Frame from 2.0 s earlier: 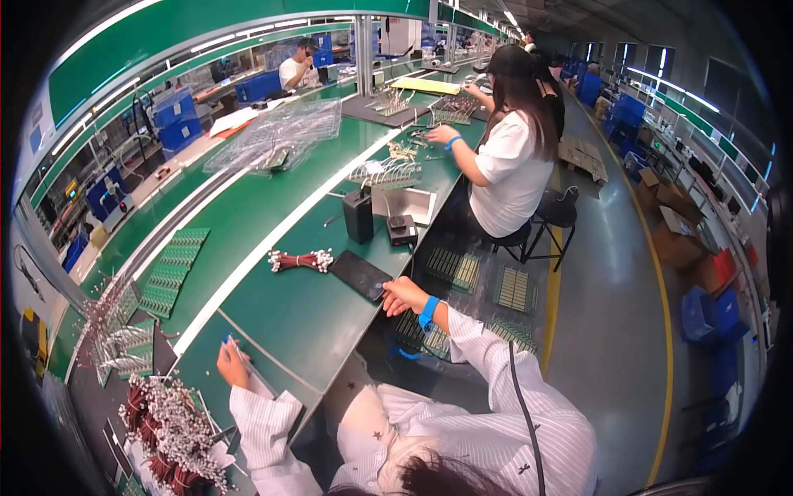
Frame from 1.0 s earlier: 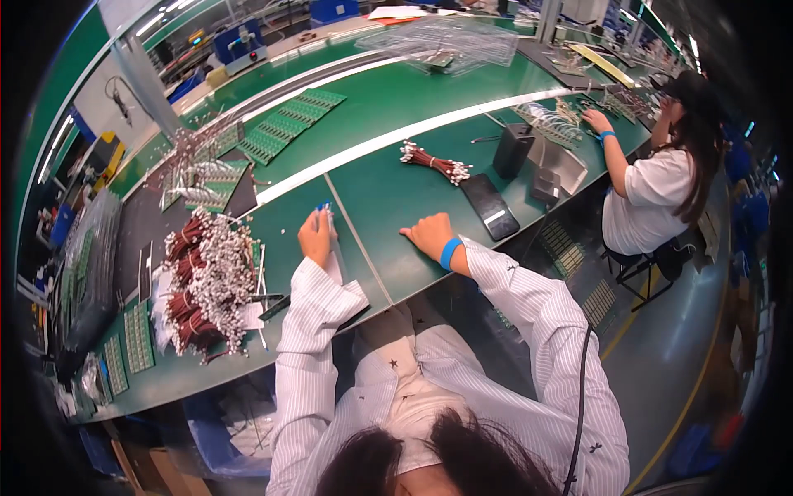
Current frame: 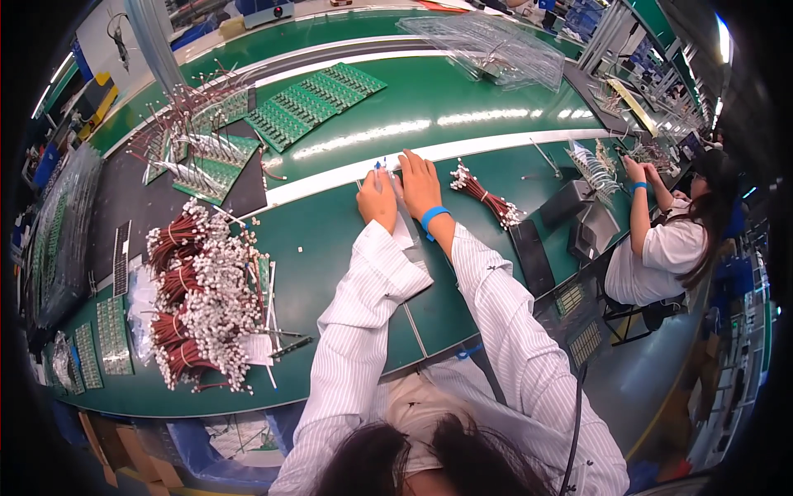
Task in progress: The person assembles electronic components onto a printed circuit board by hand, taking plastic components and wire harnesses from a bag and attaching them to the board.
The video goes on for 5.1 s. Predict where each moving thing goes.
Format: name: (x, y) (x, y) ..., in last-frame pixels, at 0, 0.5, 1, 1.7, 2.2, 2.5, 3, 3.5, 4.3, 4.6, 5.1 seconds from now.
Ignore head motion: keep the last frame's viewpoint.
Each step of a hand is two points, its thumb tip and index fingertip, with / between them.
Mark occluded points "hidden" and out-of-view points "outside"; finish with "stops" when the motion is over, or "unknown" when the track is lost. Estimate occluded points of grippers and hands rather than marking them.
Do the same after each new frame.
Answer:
left hand: (383, 168)/(383, 175) (394, 163)/(393, 169) (374, 176)/(370, 179) (390, 139)/(398, 126) (408, 164)/(410, 145) (427, 200)/(429, 155) (427, 211)/(440, 172) (434, 211)/(447, 178) (436, 209)/(443, 181) (441, 203)/(449, 179) (425, 206)/(441, 186)
right hand: (398, 178)/(402, 156) (393, 167)/(389, 142) (383, 170)/(380, 150) (434, 129)/(368, 135) (459, 160)/(381, 156) (468, 178)/(395, 180) (459, 195)/(404, 212) (460, 198)/(410, 208) (456, 208)/(408, 228) (459, 206)/(413, 219) (441, 207)/(401, 230)

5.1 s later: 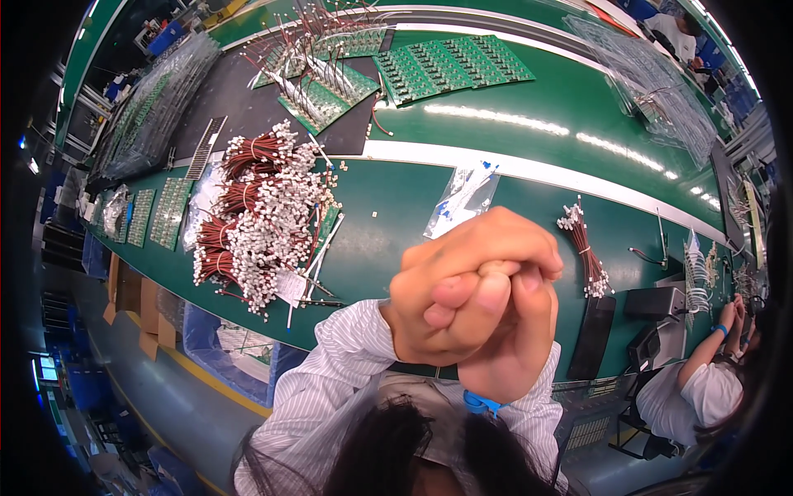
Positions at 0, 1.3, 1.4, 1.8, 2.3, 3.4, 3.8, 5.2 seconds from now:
left hand: (507, 273)/(539, 258) (494, 285)/(535, 253) (492, 286)/(532, 250) (511, 280)/(552, 256) (505, 277)/(547, 253) (521, 264)/(526, 201) (516, 255)/(543, 214) (556, 297)/(575, 221)
right hand: (530, 271)/(469, 278) (525, 277)/(467, 266) (520, 278)/(462, 268) (530, 281)/(472, 275) (514, 276)/(461, 269) (605, 269)/(509, 243) (616, 249)/(517, 239) (505, 247)/(495, 247)

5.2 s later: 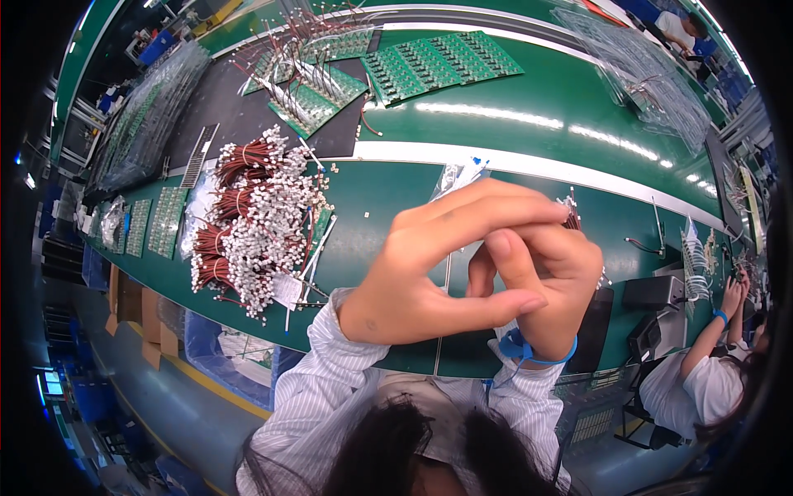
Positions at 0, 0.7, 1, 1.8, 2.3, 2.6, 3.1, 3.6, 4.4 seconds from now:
left hand: (536, 289)/(552, 212) (531, 302)/(548, 211) (527, 276)/(539, 208) (485, 304)/(540, 226) (499, 279)/(514, 173) (497, 280)/(520, 175) (486, 269)/(504, 180) (508, 306)/(490, 193) (494, 296)/(494, 203)
right hand: (482, 241)/(473, 242) (470, 253)/(474, 237) (462, 252)/(477, 239) (450, 254)/(470, 246) (487, 310)/(450, 254) (499, 319)/(448, 259) (510, 332)/(432, 253) (476, 347)/(419, 241) (479, 354)/(422, 239)

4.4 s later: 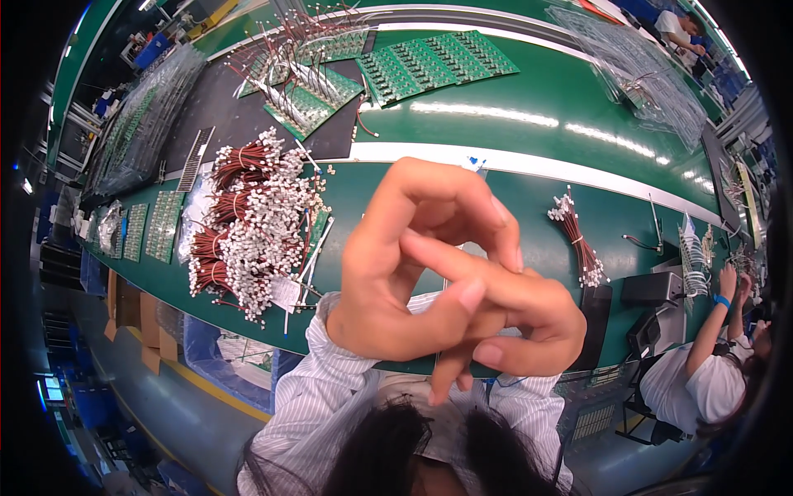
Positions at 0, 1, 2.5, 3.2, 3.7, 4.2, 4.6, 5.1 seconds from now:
left hand: (489, 295)/(485, 201) (484, 289)/(475, 182) (503, 295)/(520, 267) (510, 291)/(521, 265) (499, 297)/(508, 257) (503, 290)/(503, 257) (508, 292)/(491, 252) (508, 301)/(501, 263)
right hand: (476, 353)/(415, 240) (476, 334)/(415, 234) (478, 334)/(439, 270) (481, 335)/(439, 250) (490, 334)/(430, 242) (477, 346)/(431, 250) (483, 342)/(433, 242) (496, 351)/(441, 241)

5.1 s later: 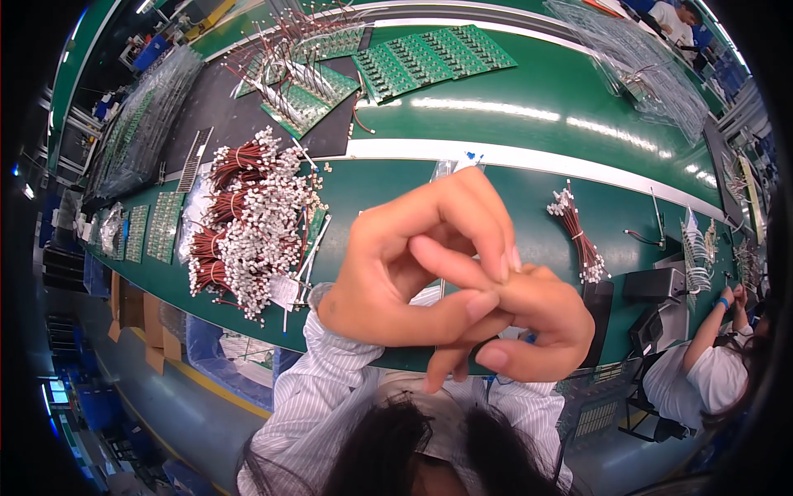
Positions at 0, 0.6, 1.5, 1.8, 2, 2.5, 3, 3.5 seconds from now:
left hand: (495, 301)/(488, 262) (475, 300)/(477, 264) (476, 304)/(477, 256) (449, 318)/(470, 232) (288, 134)/(433, 59) (396, 400)/(519, 188) (545, 261)/(466, 115) (200, 489)/outside
right hand: (485, 352)/(428, 240) (477, 349)/(421, 240) (468, 342)/(430, 236) (474, 327)/(434, 223) (624, 248)/(577, 149) (467, 282)/(400, 124) (504, 156)/(401, 139) (493, 141)/(477, 136)

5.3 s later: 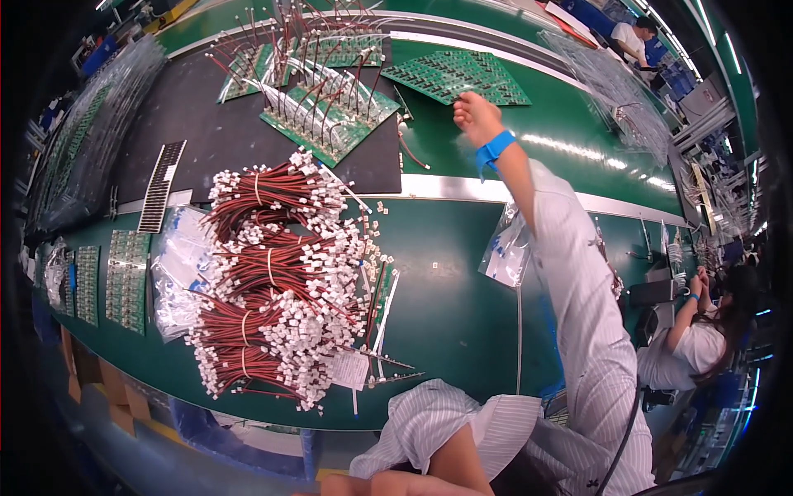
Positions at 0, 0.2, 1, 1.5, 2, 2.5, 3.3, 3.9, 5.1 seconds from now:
green circuit board panel: (440, 77) (484, 106) (541, 358) (538, 343) (541, 336) (554, 349) (633, 342) (630, 381) (577, 357)
right hand: (458, 95)/(457, 100) (530, 102)/(526, 111) (558, 362)/(550, 366) (548, 358)/(538, 358) (550, 359)/(539, 362) (541, 359)/(533, 369) (623, 304)/(613, 279) (615, 387)/(609, 348) (564, 378)/(569, 358)

